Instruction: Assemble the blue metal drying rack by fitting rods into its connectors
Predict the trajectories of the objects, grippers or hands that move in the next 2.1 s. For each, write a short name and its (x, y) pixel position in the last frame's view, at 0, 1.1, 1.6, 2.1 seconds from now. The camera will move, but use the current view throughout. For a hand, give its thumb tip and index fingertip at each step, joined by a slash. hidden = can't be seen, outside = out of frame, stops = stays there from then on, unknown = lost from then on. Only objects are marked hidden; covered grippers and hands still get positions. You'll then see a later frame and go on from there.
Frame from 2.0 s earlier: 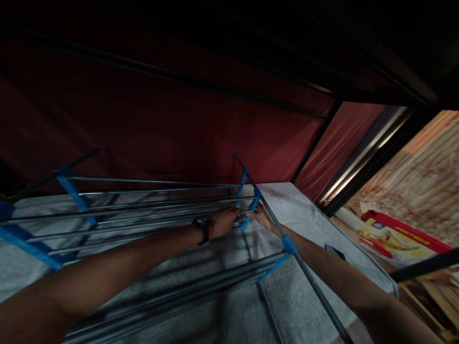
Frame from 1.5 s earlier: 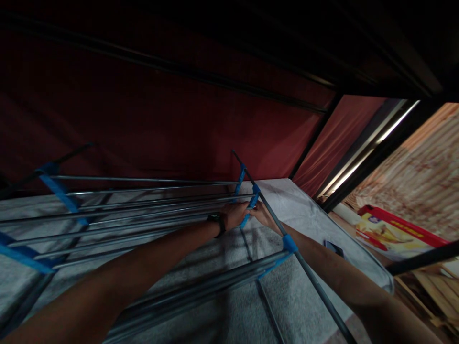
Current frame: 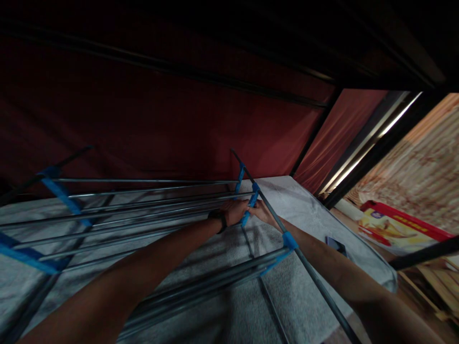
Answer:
metal drying rack with blue connectors: (169, 234) (168, 236) (166, 251) (136, 286)
right hand: (243, 207)/(246, 210) (240, 208)/(246, 211) (245, 212)/(247, 212) (252, 193)/(248, 194)

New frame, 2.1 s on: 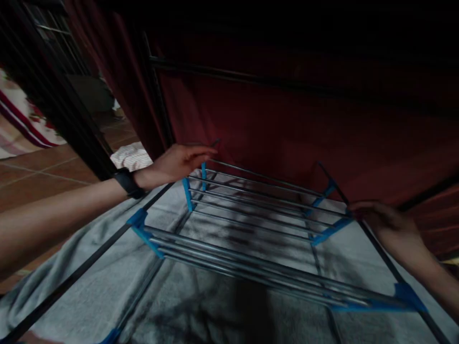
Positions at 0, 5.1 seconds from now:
metal drying rack with blue connectors: (251, 239) (243, 226)
left hand: (210, 160)/(217, 156) (198, 209)/(198, 208)
right hand: (358, 212)/(347, 211) (320, 246)/(314, 237)

